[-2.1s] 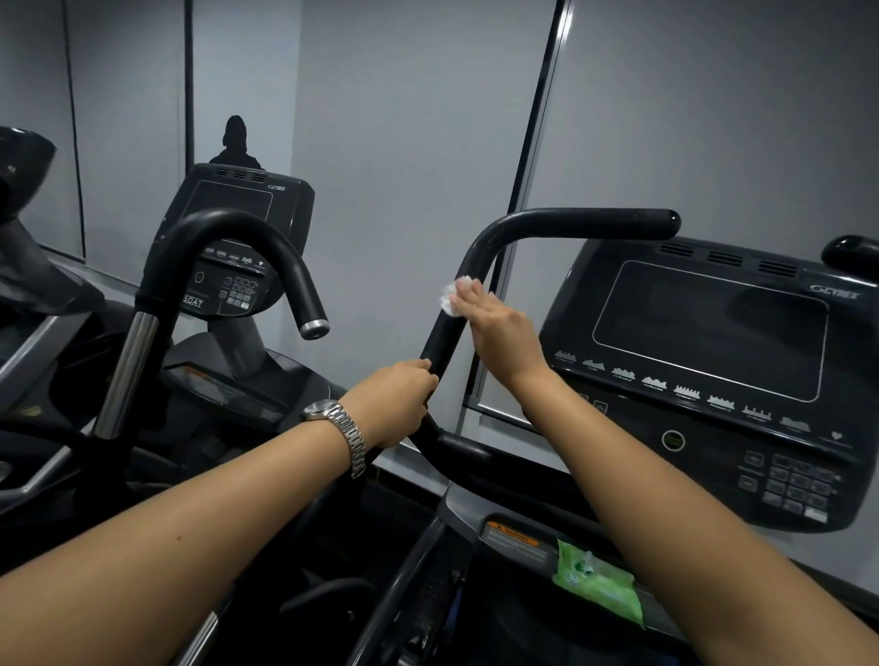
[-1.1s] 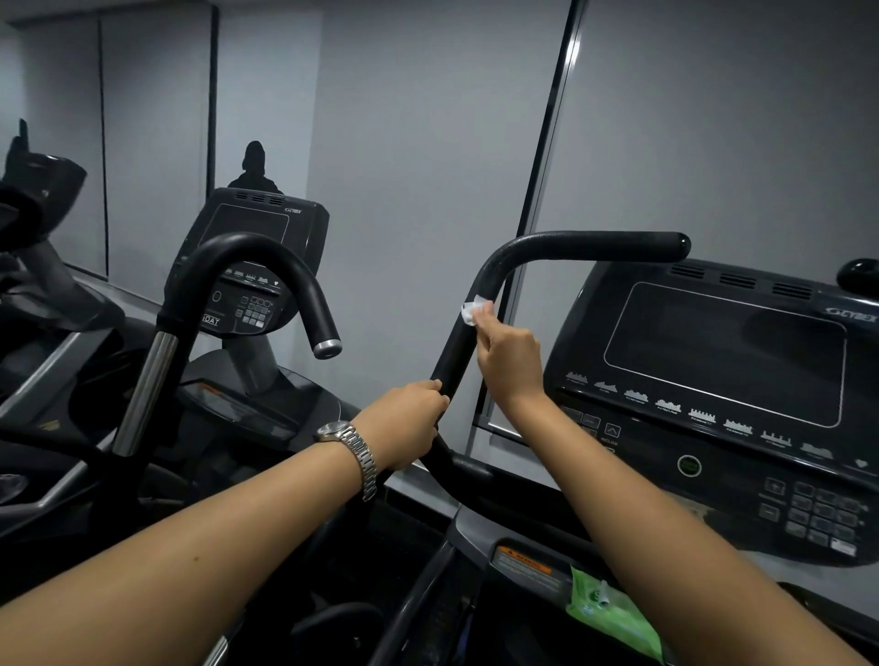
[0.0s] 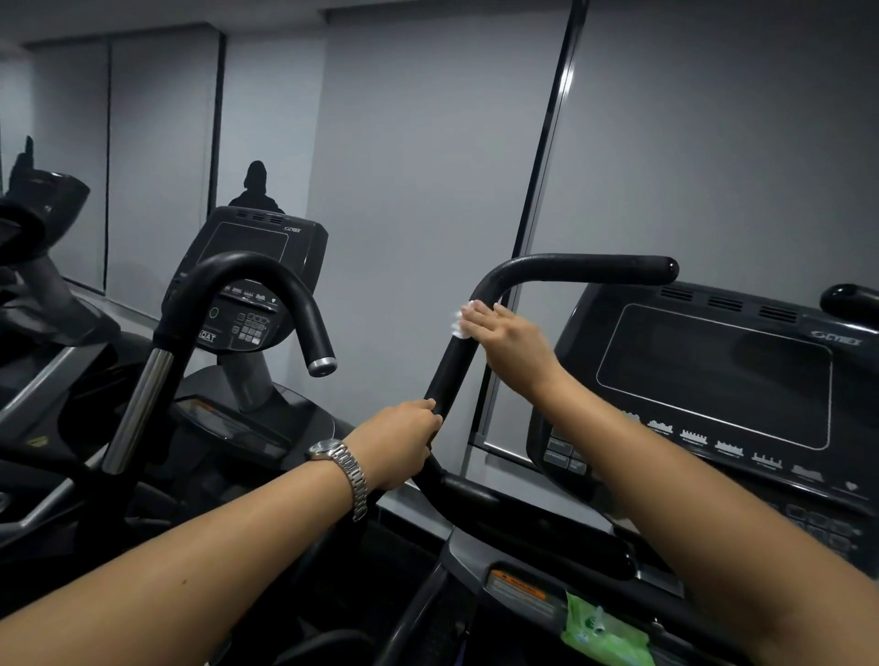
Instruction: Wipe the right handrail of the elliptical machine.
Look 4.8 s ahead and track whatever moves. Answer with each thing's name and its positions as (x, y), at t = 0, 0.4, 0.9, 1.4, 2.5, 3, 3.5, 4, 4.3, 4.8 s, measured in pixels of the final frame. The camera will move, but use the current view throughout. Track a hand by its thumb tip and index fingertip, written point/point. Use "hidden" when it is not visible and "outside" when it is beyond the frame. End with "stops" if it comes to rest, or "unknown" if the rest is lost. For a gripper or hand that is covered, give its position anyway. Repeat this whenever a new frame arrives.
white wet wipe: (463, 323) (482, 299) (506, 262) (478, 277) (542, 257) (560, 267) (537, 264) (589, 263) (625, 255) (601, 266)
left hand: (424, 439)/(435, 423) (451, 393)/(451, 381) (469, 333)/(466, 321) (463, 339)/(464, 325) (454, 347)/(459, 308) (458, 351)/(460, 308) (457, 347)/(458, 303) (456, 351)/(457, 309) stops
right hand: (496, 336)/(468, 317) (515, 308)/(490, 297) (535, 277)/(511, 252) (501, 283)/(480, 276) (568, 278)/(544, 248) (589, 289)/(563, 264) (565, 293)/(547, 282) (611, 291)/(586, 265) (658, 278)/(633, 258) (635, 289)/(606, 268)

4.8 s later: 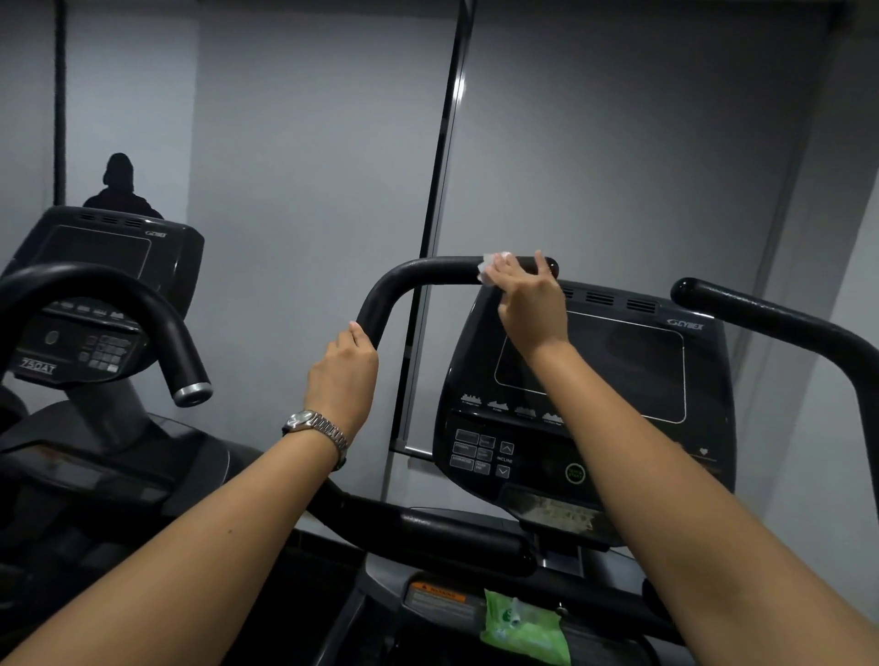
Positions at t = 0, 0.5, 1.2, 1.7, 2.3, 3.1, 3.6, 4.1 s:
white wet wipe: (489, 269) (528, 268) (479, 255) (394, 274) (518, 291) (486, 490) outside outside
left hand: (346, 368)/(347, 317) (347, 365)/(347, 318) (345, 366)/(345, 320) (349, 365)/(345, 324) (355, 366)/(354, 332) (485, 506)/(477, 474) outside outside
right hand: (521, 291)/(494, 272) (562, 288)/(530, 271) (498, 267)/(482, 257) (424, 285)/(386, 271) (543, 302)/(521, 284) (501, 490)/(503, 488) outside outside

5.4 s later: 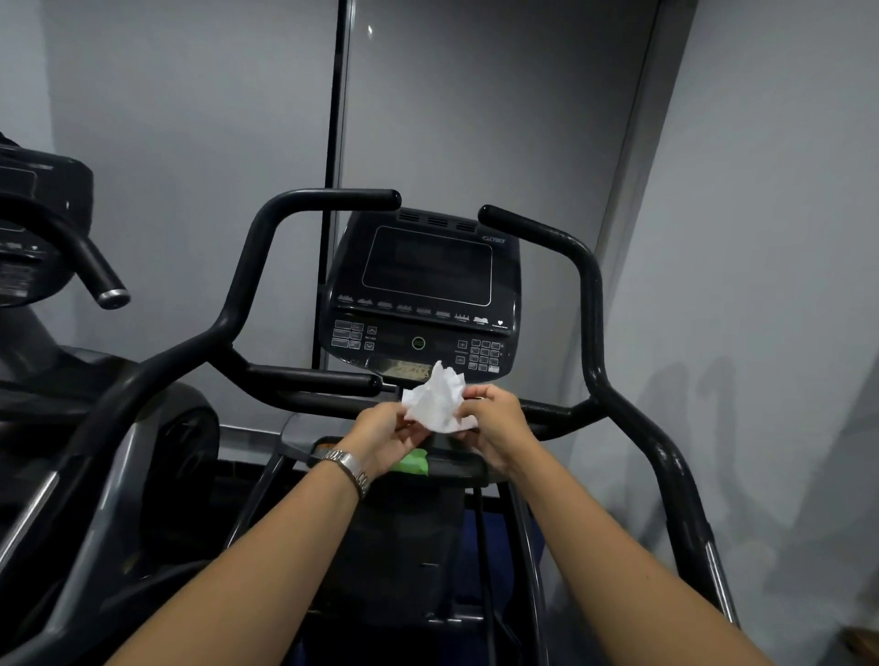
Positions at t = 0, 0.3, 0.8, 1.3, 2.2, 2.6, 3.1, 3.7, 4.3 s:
white wet wipe: (438, 400) (446, 396) (444, 366) (451, 349) (540, 267) (515, 201) (504, 209) (510, 222) (503, 213)
left hand: (412, 414)/(420, 409) (401, 353)/(408, 357) (433, 370)/(441, 371) (442, 349)/(444, 345) (467, 242)/(474, 211) (474, 235)/(488, 202) (474, 231)/(489, 204) (472, 230)/(488, 203) (468, 231)/(488, 210)
right hand: (455, 419)/(455, 399) (466, 396)/(468, 380) (454, 383)/(451, 360) (451, 355)/(464, 339) (540, 265)/(540, 259) (529, 206)/(519, 198) (519, 224)/(506, 210) (523, 243)/(507, 223) (509, 227)/(498, 216)

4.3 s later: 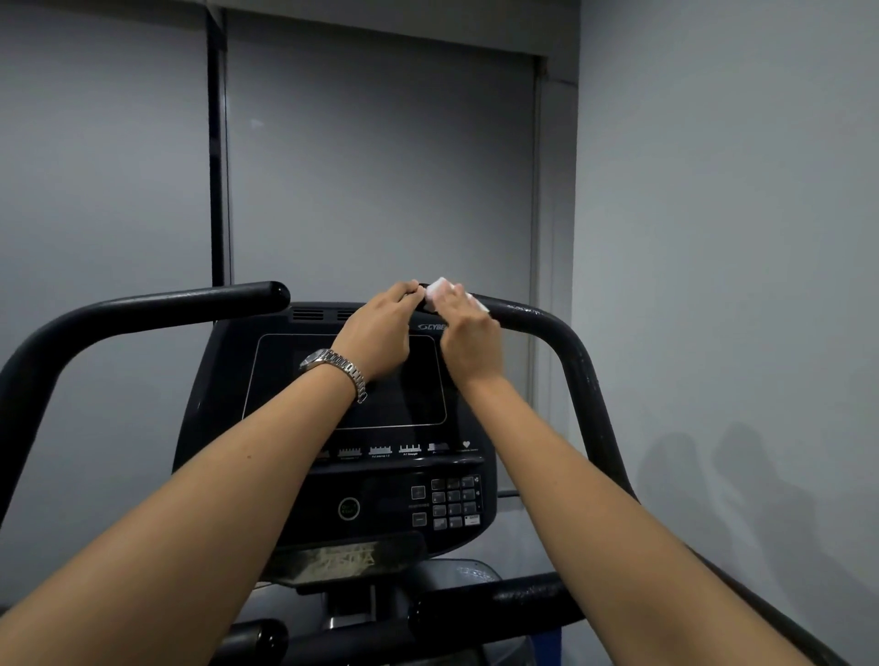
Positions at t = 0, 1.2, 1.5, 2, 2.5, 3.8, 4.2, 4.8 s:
white wet wipe: (442, 293) (478, 300) (485, 295) (481, 300) (507, 312) (548, 319) (557, 337) (575, 364)
left hand: (398, 325)/(421, 292) (395, 326)/(417, 285) (395, 327)/(416, 287) (394, 328)/(417, 289) (417, 320)/(424, 289) (452, 334)/(463, 299) stops
right hand: (456, 311)/(436, 297) (508, 327)/(475, 303) (520, 318)/(483, 298) (514, 329)/(479, 302) (533, 341)/(504, 316) (577, 347)/(548, 329) (594, 376)/(551, 355) (594, 383)/(577, 382)

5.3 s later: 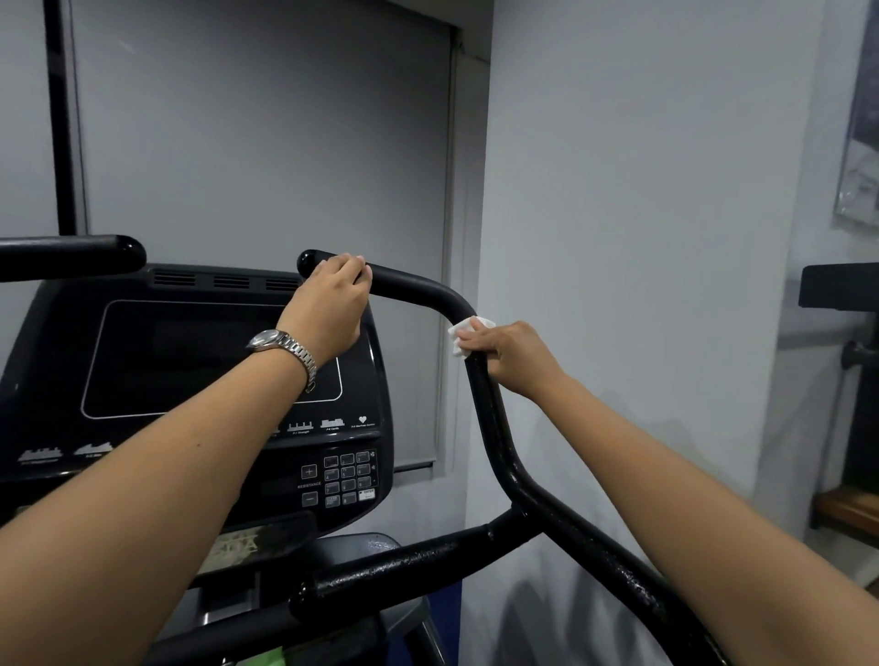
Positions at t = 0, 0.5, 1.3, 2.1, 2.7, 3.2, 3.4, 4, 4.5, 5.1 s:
white wet wipe: (468, 334) (473, 364) (489, 384) (494, 401) (492, 395) (499, 431) (495, 410) (507, 445) (506, 441) (519, 483)
left hand: (348, 305)/(358, 266) (342, 308)/(356, 268) (428, 323)/(452, 283) (424, 328)/(452, 286) stops
right hand: (481, 352)/(462, 354) (496, 389)/(470, 390) (520, 400)/(492, 409) (533, 408)/(498, 414) (526, 415)/(487, 418) (531, 438)/(501, 434) (530, 425)/(492, 412) (553, 446)/(509, 460) (547, 446)/(509, 462) (558, 467)/(518, 475)

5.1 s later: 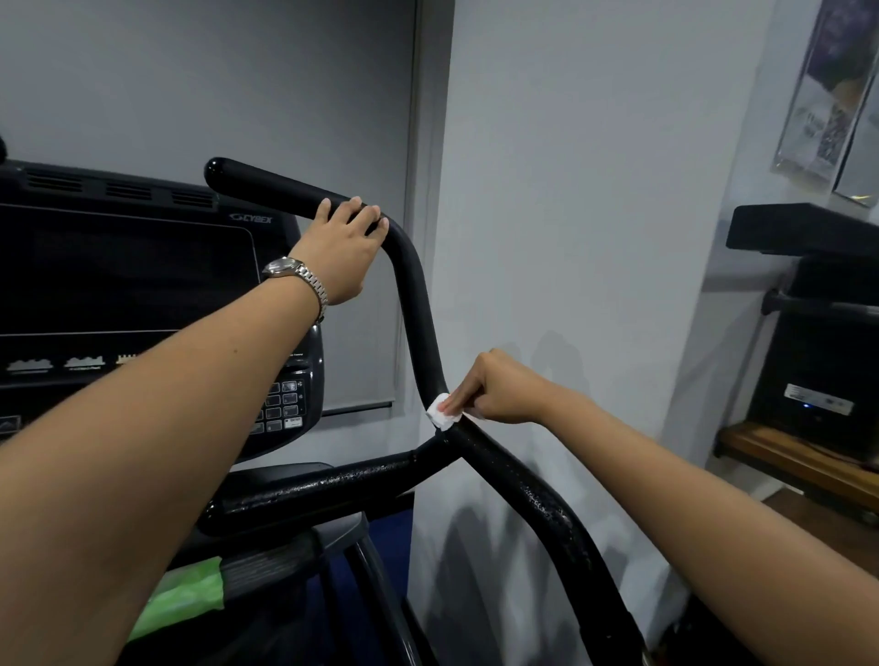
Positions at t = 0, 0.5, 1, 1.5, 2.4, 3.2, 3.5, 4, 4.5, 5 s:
white wet wipe: (442, 412) (438, 410) (430, 402) (427, 375) (336, 489) (221, 519) (238, 498) (268, 500) (278, 482) (254, 492)
left hand: (354, 263)/(382, 213) (354, 264)/(381, 213) (354, 264)/(380, 212) (351, 291)/(377, 248) (313, 499)/(321, 489) (197, 537)/(206, 511) (202, 530)/(205, 507) (206, 530)/(206, 503) (207, 528)/(207, 498) (214, 526)/(203, 506)
right hand: (482, 398)/(442, 405) (474, 407)/(440, 408) (460, 398)/(430, 403) (452, 363)/(415, 365) (336, 470)/(330, 484) (235, 558)/(193, 539) (253, 532)/(215, 503) (290, 540)/(258, 503) (293, 510)/(267, 479) (266, 528)/(233, 490)

